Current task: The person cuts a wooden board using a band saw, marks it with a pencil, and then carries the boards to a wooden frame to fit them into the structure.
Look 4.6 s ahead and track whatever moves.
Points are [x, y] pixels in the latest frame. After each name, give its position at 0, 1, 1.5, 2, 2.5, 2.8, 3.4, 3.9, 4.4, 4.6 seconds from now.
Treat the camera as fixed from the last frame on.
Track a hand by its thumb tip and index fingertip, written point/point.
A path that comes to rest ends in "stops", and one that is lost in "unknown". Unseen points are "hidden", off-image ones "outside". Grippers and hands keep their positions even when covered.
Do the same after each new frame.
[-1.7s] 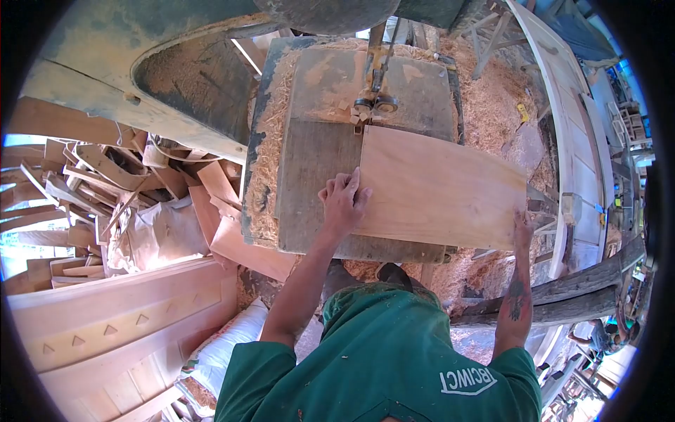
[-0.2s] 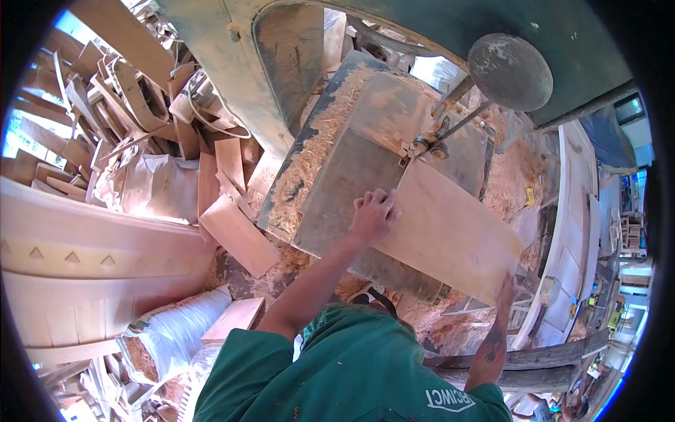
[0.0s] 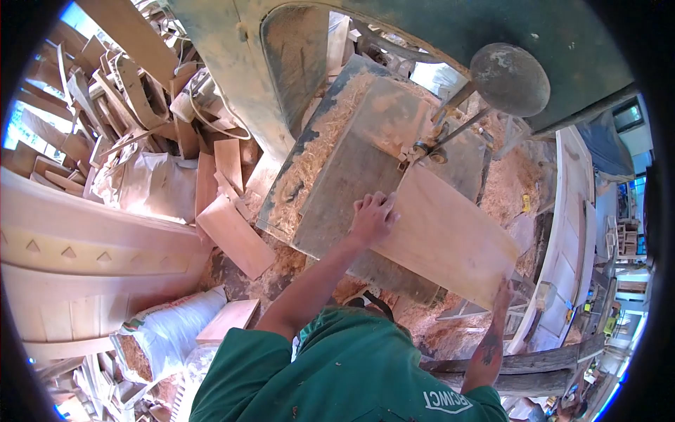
light wooden board with notched corners: [449, 234] [432, 283] [437, 291] [419, 287] [448, 249] [450, 245] [450, 242] [447, 239] [452, 241] [453, 241]
left hand: [396, 217]/[393, 195] [354, 268]/[369, 238] [380, 270]/[376, 259] [359, 267]/[360, 245] [386, 229]/[382, 210] [391, 223]/[387, 205] [391, 222]/[387, 203] unknown
right hand: [505, 275]/[501, 273] [502, 315]/[497, 316] [524, 319]/[504, 329] [484, 309]/[477, 307] [495, 291]/[490, 291] [499, 286]/[494, 287] stops

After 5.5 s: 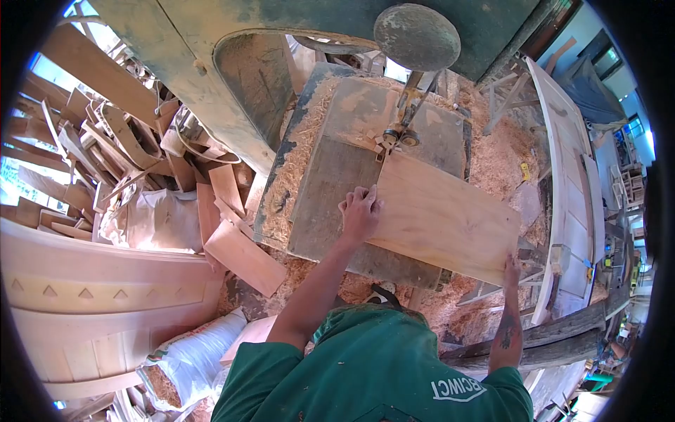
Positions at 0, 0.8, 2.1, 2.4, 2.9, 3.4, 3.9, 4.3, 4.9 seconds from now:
light wooden board with notched corners: [445, 217] [412, 267] [397, 297] [413, 283] [427, 271] [436, 236] [438, 235] [439, 243] [439, 231]
left hand: [380, 205]/[375, 188] [340, 212]/[344, 204] [318, 367]/[321, 361] [355, 273]/[360, 249] [342, 278]/[347, 238] [362, 257]/[365, 217] [365, 249]/[368, 211] unknown
right hand: [510, 251]/[504, 259] [479, 332]/[453, 324] [391, 377]/[393, 364] [428, 361]/[433, 350] [486, 307]/[492, 303] [509, 256]/[516, 254] [510, 253]/[521, 251] [508, 250]/[516, 248] [509, 247]/[519, 247]

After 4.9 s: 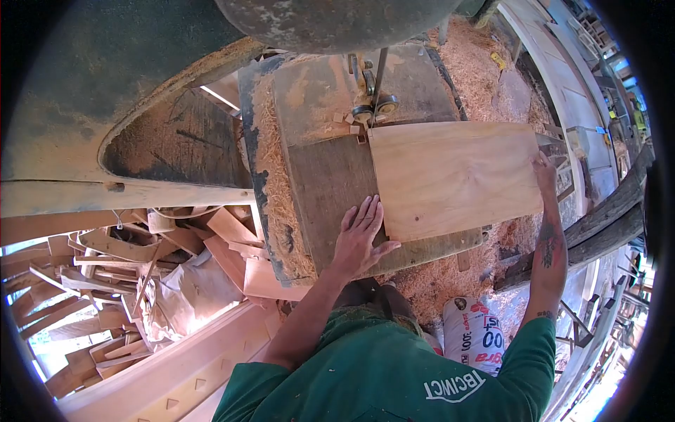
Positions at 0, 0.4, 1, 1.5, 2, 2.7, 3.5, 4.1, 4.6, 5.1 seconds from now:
light wooden board with notched corners: [458, 178] [457, 177] [457, 175] [458, 176] [455, 225] [465, 207] [464, 165] [458, 163] [461, 181] [446, 235]
right hand: [530, 157]/[539, 151] [530, 156]/[538, 147] [529, 155]/[537, 146] [527, 160]/[537, 151] [521, 236]/[525, 237] [525, 208]/[536, 189] [523, 156]/[528, 142] [519, 155]/[525, 139] [532, 204]/[537, 195] [511, 285]/[517, 278]

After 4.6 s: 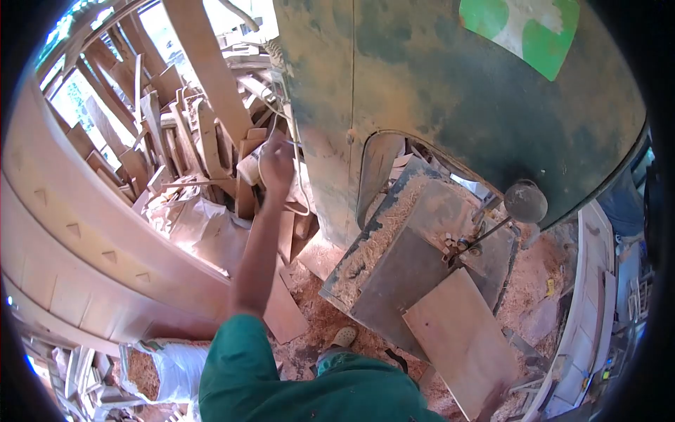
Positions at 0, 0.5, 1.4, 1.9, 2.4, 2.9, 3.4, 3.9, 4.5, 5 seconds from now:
light wooden board with notched corners: [464, 340] [427, 365] outside outside outside outside outside outside outside outside
left hand: [290, 152]/[291, 137] [280, 110]/[277, 96] [364, 421]/[376, 419] outside outside outside outside outside outside outside
right hand: [499, 385]/[507, 382] outside outside outside outside outside outside outside unknown

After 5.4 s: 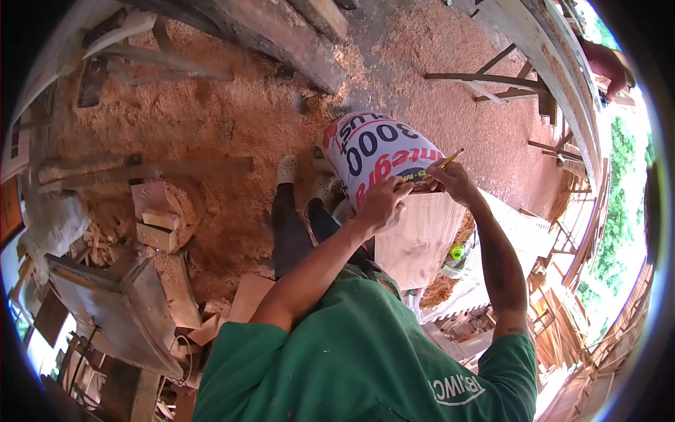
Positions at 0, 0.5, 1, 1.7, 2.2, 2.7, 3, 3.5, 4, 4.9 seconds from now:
light wooden board with notched corners: [417, 234] [419, 234] [422, 235] [421, 234] [420, 235] [419, 236] [418, 237] [417, 232] [418, 234] [427, 258]
pale pinkish wooden board: [422, 186] [423, 186] [417, 188] [421, 189] [419, 188] [419, 187] [418, 186] [412, 177] [395, 163] [423, 152]
yellow pencil: [447, 161] [460, 159] [443, 167] [447, 161] [451, 172] [449, 173] [451, 171] [458, 250] [452, 252] hidden
left hand: [402, 205]/[410, 186] [401, 207]/[410, 187] [400, 213]/[411, 183] [400, 213]/[411, 185] [399, 212]/[410, 183] [399, 213]/[410, 183] [399, 213]/[409, 183] [390, 218]/[378, 195] [396, 214]/[391, 208] [445, 291]/[418, 253]
right hand: [431, 169]/[429, 179] [445, 161]/[439, 168] [433, 174]/[433, 178] [433, 174]/[434, 177] [437, 179]/[435, 182] [435, 184]/[434, 182] [441, 176]/[437, 178] [459, 248]/[460, 244] [448, 248]/[458, 244] [473, 213]/[458, 211]

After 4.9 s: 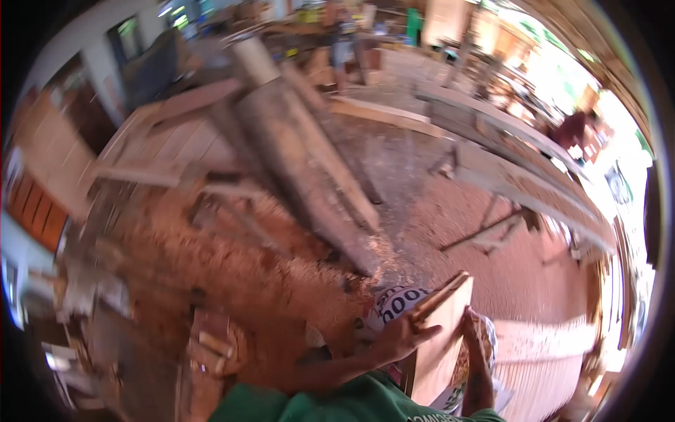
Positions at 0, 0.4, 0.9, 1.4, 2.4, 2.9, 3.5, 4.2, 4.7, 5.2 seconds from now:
light wooden board with notched corners: [438, 343] [405, 314] [382, 288] [426, 340] [474, 257] [473, 165] [441, 101] [407, 72] [388, 71] [378, 67]
pale pinkish wooden board: [435, 295] [383, 266] [365, 297] [418, 340] [454, 252] [448, 161] [418, 101] [396, 76] [377, 77] [369, 72]
left hand: [440, 331]/[423, 325] [380, 297]/[368, 303] [350, 238]/[346, 242] [429, 279]/[420, 292] [353, 118]/[347, 120] [325, 106]/[323, 101] [327, 106]/[324, 98] [323, 118]/[319, 108] [334, 119]/[321, 117] [322, 86]/[318, 90]
right hand: [470, 313]/[461, 319] [427, 275]/[418, 274] [383, 257]/[375, 259] [424, 326]/[420, 326] [500, 237]/[493, 259] [493, 150]/[491, 168] [446, 87]/[451, 102] [405, 60]/[411, 70] [383, 61]/[391, 69] [373, 59]/[379, 68]

